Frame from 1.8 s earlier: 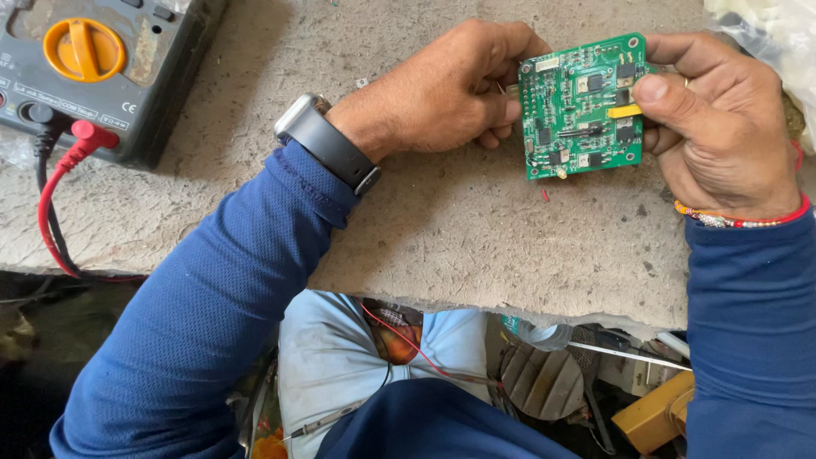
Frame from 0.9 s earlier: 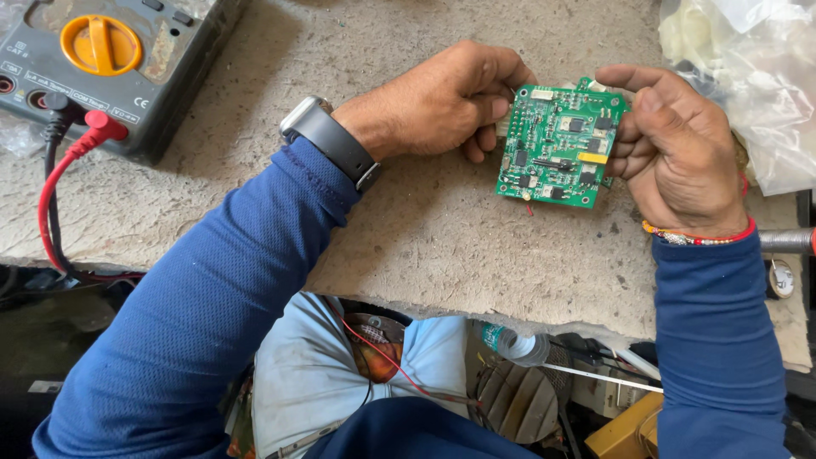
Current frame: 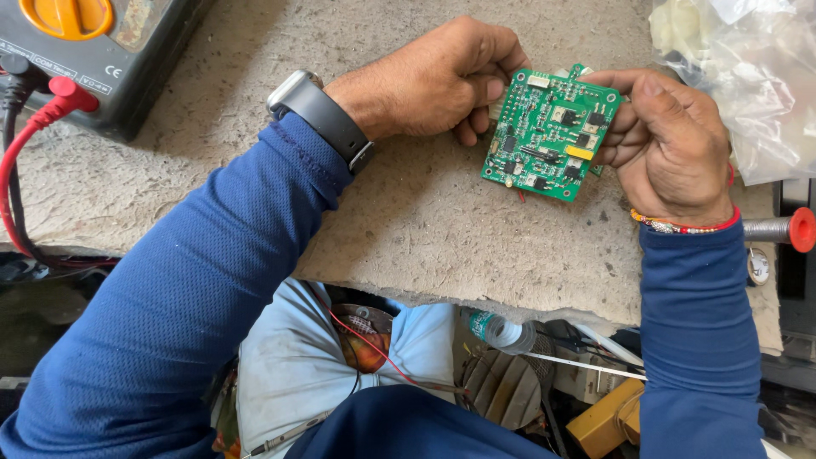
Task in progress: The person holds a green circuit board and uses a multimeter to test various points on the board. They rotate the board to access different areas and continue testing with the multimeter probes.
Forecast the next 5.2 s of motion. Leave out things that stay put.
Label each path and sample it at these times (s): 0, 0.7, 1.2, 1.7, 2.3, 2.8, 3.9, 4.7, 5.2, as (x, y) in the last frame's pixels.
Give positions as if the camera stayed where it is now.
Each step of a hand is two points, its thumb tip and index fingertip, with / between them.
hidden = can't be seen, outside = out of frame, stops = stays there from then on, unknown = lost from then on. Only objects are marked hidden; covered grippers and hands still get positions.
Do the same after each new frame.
green circuit board: (551, 135) (593, 124) (573, 145) (511, 177) (487, 168) (474, 168) (457, 172) (578, 146) (551, 135)
green circuit board: (578, 71) (578, 71) (589, 119) (576, 104) (566, 93) (566, 93) (566, 93) (566, 93) (592, 112)
left hand: (501, 85)/(528, 82) (451, 80)/(477, 80) (476, 75)/(494, 83) (478, 82)/(500, 93) (472, 86)/(489, 97) (455, 98)/(493, 89) (456, 105)/(482, 89) (457, 113)/(466, 105) (439, 112)/(450, 100)
right hand: (656, 79)/(597, 91) (635, 139)/(652, 87) (605, 152)/(619, 84) (592, 143)/(604, 72) (556, 147)/(542, 119) (562, 137)/(552, 122) (561, 137)/(552, 115) (600, 139)/(639, 54) (574, 171)/(631, 64)

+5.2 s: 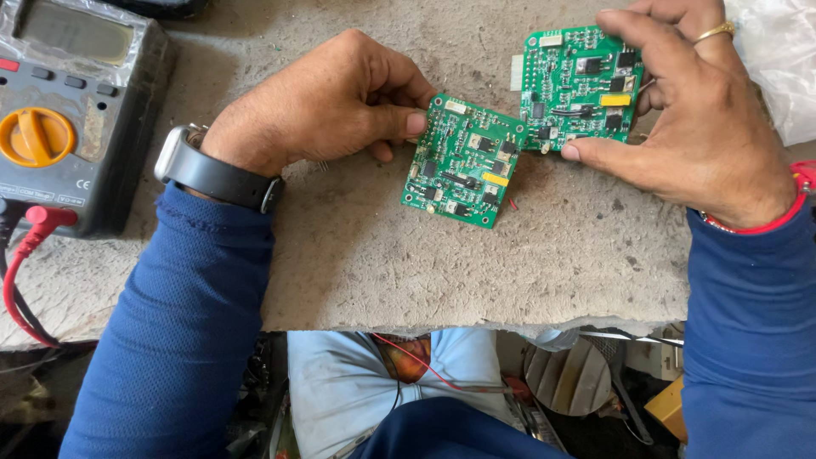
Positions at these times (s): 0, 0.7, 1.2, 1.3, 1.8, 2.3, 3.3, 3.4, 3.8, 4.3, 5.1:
green circuit board: (464, 161) (497, 260) (460, 321) (453, 333) (420, 389) (420, 389) (420, 389) (420, 389) (464, 171) (445, 245) (445, 245)
green circuit board: (580, 89) (569, 117) hidden hidden hidden hidden (539, 103) stops
grey multimeter probe with black lead: (353, 445) (353, 445) (353, 445) (355, 445) (363, 445) outside outside outside (339, 323) (365, 310) (411, 197)
grey multimeter probe with red lead: (482, 389) (482, 389) (494, 380) (497, 379) (507, 372) (508, 389) outside outside (546, 183) (588, 217) (574, 240)
left hand: (416, 127)/(428, 111) (426, 144)/(422, 121) unknown
right hand: (575, 154)/(609, 29) (581, 159)/(593, 64) (479, 404)/(477, 384) (460, 381)/(456, 363) (516, 379)/(512, 357) (648, 404)/(635, 383) (464, 438)/(475, 417) (568, 420)/(578, 346) (486, 226)/(499, 113) (494, 232)/(488, 152) (491, 222)/(485, 206)

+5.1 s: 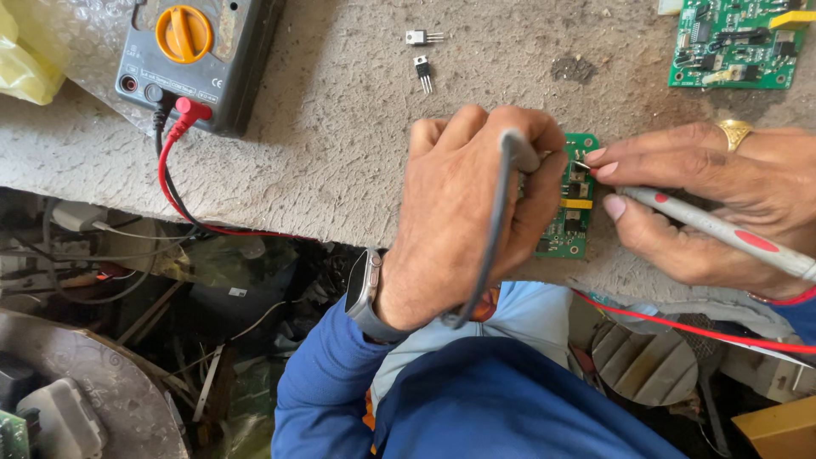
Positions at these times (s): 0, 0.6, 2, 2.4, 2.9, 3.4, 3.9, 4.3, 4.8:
grey multimeter probe with black lead: (520, 150) (519, 146) (533, 145) (546, 149) (489, 138) (533, 189) (527, 202) (533, 231) (524, 243)
grey multimeter probe with red lead: (714, 227) (704, 214) (690, 218) (686, 225) (725, 176) (733, 175) (736, 198) (729, 210) (736, 209)
left hand: (552, 175)/(545, 159) (560, 176)/(545, 168) (555, 172)/(537, 156) (550, 180)/(546, 161) (546, 168)/(519, 150) (582, 205)/(560, 180) (575, 203)/(563, 183) (557, 230)/(571, 199) (562, 231)/(572, 202)
right hand: (608, 189)/(606, 171) (598, 184)/(601, 161) (571, 192)/(578, 167) (570, 197)/(581, 172) (603, 158)/(630, 153) (603, 161)/(627, 156) (594, 164)/(622, 157) (594, 175)/(622, 162) (592, 173)/(620, 162)

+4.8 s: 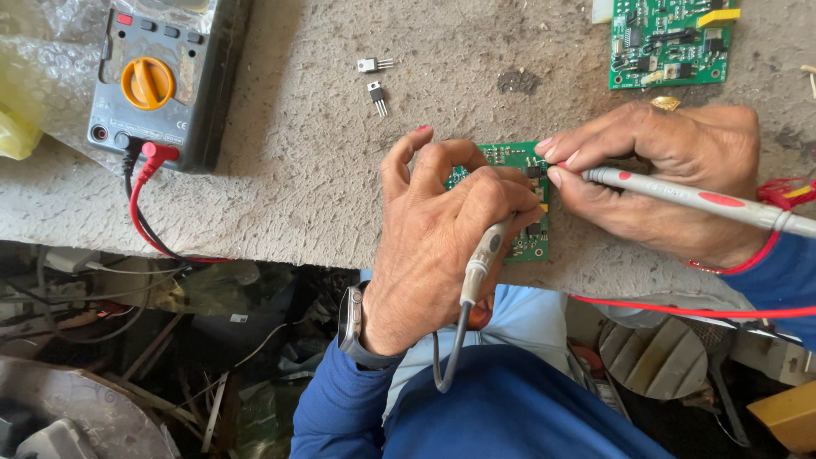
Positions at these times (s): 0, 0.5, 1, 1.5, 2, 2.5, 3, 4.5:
grey multimeter probe with black lead: (488, 250) (496, 256) (502, 254) (426, 218) (445, 223) (467, 226) (455, 216) (461, 205)
grey multimeter probe with red lead: (689, 198) (680, 206) (693, 183) (696, 191) (696, 208) (685, 230) (686, 223) (669, 218)
left hand: (529, 232)/(533, 204) (529, 236)/(533, 206) (525, 238)/(536, 207) (513, 221)/(501, 202) (523, 220)/(505, 205) (528, 220)/(513, 198) (527, 217)/(510, 196) (525, 217)/(502, 205)
right hand: (552, 173)/(575, 161) (553, 176)/(573, 161) (556, 165)/(581, 153) (581, 187)/(601, 175) (566, 202)/(585, 185) (558, 206)/(576, 198) (562, 207)/(575, 190) (566, 202)/(581, 188)

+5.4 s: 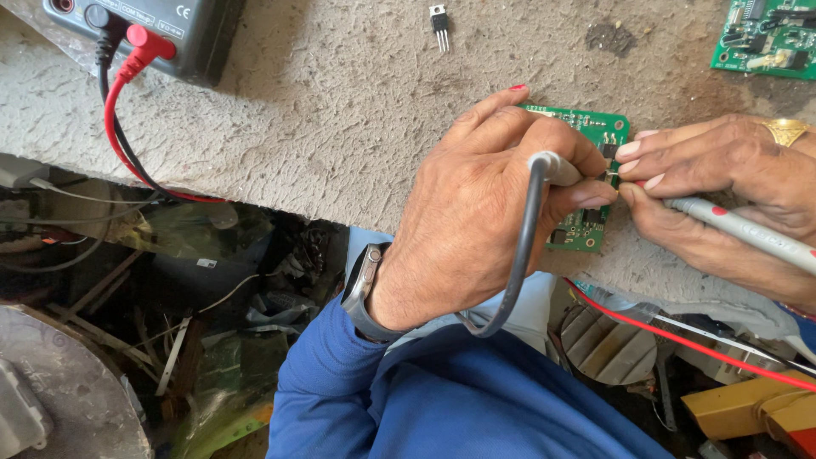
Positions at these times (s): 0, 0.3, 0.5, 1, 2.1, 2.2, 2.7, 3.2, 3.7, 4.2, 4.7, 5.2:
grey multimeter probe with black lead: (555, 168) (565, 149) (579, 167) (513, 147) (519, 307) (524, 305) (524, 301) (549, 321) (541, 294) (537, 291) (554, 291) (448, 287)
grey multimeter probe with red lead: (746, 229) (746, 227) (758, 220) (796, 251) (795, 310) (800, 312) (785, 299) (785, 309) (804, 323) (801, 324) (794, 314) (781, 276)
left hand: (602, 201)/(580, 180) (605, 187)/(584, 162) (605, 188)/(588, 162) (607, 200)/(590, 181) (622, 288)/(611, 266) (622, 288)/(614, 266) (626, 283)/(615, 261) (627, 278)/(628, 268) (645, 279)/(639, 257) (647, 276)/(636, 254) (641, 268)/(642, 256) (575, 282)/(562, 266)
right hand: (625, 193)/(656, 185) (624, 196)/(656, 184) (622, 195)/(653, 179) (650, 212)/(692, 209) (649, 235)/(687, 238) (648, 237)/(686, 241) (642, 237)/(677, 232) (643, 240)/(679, 241) (663, 254)/(698, 246) (658, 249)/(693, 243) (647, 242)/(682, 244) (638, 224)/(674, 220)

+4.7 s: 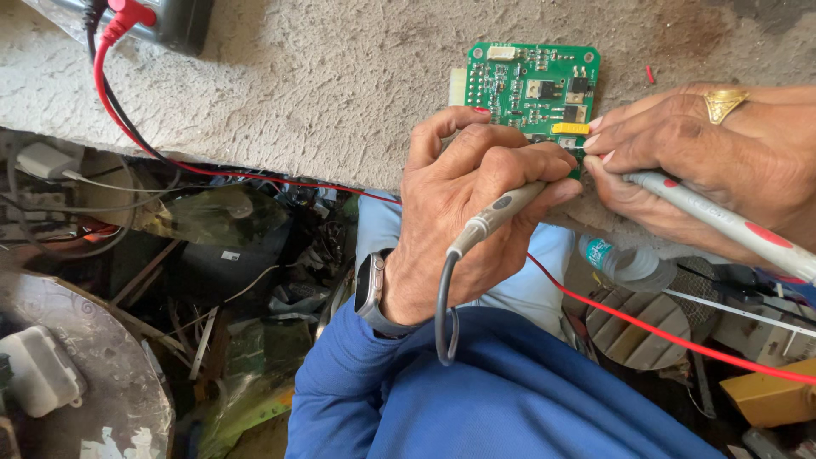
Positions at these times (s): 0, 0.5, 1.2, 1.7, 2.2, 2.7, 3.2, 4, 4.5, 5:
grey multimeter probe with black lead: (495, 212) (389, 203) (458, 203) (465, 207) (463, 191) (468, 199) (437, 192) (376, 322) (407, 326) (458, 309)
grey multimeter probe with red lead: (720, 217) (723, 174) (726, 198) (703, 209) (721, 185) (717, 196) (769, 130) (499, 314) (474, 268) (474, 268)
left hand: (577, 187)/(565, 165) (505, 194)/(484, 172) (519, 189)/(500, 168) (513, 193)/(492, 172) (511, 188)/(488, 168) (508, 189)/(484, 168) (494, 199)/(474, 186) (346, 307)/(355, 293) (369, 316)/(368, 315) (420, 298)/(424, 296)
right hand: (588, 167)/(613, 161) (586, 157)/(613, 144) (569, 168)/(596, 153) (537, 173)/(559, 171) (553, 162)/(568, 157) (539, 175)/(559, 166) (580, 146)/(617, 131) (518, 328)/(528, 305) (619, 279)/(618, 297) (745, 253)/(779, 269)

